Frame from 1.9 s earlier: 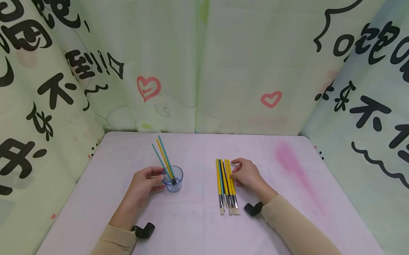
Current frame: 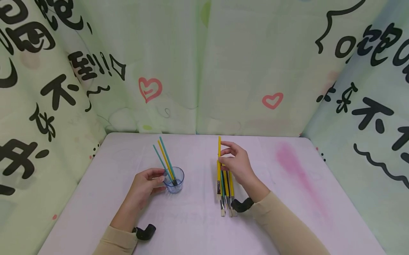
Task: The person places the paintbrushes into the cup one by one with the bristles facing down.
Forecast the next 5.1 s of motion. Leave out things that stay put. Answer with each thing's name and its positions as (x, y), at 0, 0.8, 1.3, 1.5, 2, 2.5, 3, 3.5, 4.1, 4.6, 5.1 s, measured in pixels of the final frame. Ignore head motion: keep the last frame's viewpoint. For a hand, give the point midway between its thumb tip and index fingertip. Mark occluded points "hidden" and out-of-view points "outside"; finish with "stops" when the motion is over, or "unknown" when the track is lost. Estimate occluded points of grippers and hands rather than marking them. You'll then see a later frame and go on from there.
wide yellow paintbrush: (219, 168) (197, 154) (186, 149) (183, 150) (178, 157) (173, 160) stops
right hand: (224, 149) (205, 136) (194, 133) (190, 134) (184, 142) (179, 147) (188, 149) (199, 152) (218, 156) (232, 159) (238, 166)

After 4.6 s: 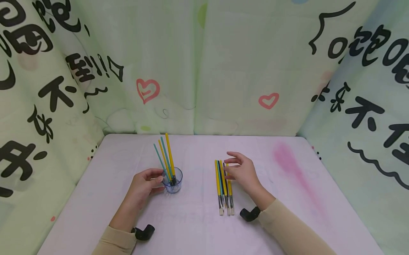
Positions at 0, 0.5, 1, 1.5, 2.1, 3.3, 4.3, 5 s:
yellow paintbrush: (230, 187) (230, 187) (230, 187) (230, 187) (232, 187) (213, 165) (186, 149) (178, 157)
right hand: (230, 159) (236, 165) (233, 169) (232, 169) (232, 169) (219, 148) (196, 135) (185, 142)

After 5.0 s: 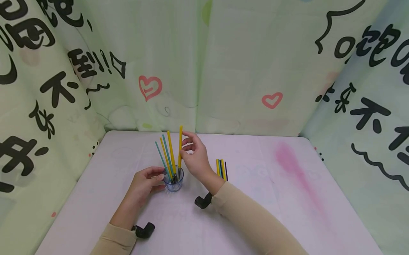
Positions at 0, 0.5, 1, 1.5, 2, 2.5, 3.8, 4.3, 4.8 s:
right hand: (187, 140) (182, 145) (186, 149) (193, 153) (201, 156) (207, 159) (232, 162) (234, 167) (232, 168)

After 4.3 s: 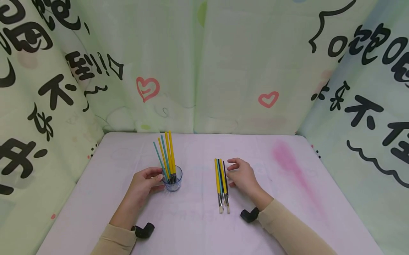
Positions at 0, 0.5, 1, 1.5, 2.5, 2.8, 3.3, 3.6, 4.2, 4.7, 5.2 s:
thin dark paintbrush: (226, 183) (226, 183) (225, 181) (227, 180) (228, 181) (229, 181) (228, 179) (226, 173) (218, 167) (207, 160) (197, 156)
right hand: (232, 166) (231, 167) (230, 167) (231, 166) (231, 167) (232, 166) (231, 163) (230, 158) (224, 152) (215, 145) (207, 141)

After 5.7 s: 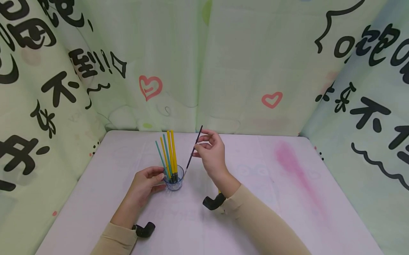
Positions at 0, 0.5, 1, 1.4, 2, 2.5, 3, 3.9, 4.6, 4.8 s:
thin dark paintbrush: (193, 152) (185, 153) (181, 158) (178, 161) stops
right hand: (203, 138) (194, 140) (188, 146) (188, 150) (194, 154) (201, 156) (207, 157) (217, 158) (229, 160) (230, 161)

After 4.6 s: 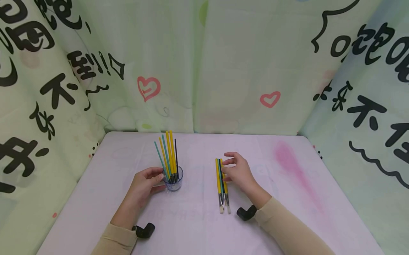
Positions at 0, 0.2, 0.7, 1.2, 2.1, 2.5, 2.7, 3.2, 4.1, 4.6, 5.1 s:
yellow paintbrush: (225, 185) (225, 185) (225, 185) (225, 185) (226, 186) (227, 185) (227, 184) (225, 180) (219, 174) (215, 169) (207, 162)
right hand: (228, 160) (229, 161) (230, 166) (228, 168) (228, 170) (229, 168) (229, 167) (228, 162) (226, 155) (223, 151) (217, 145)

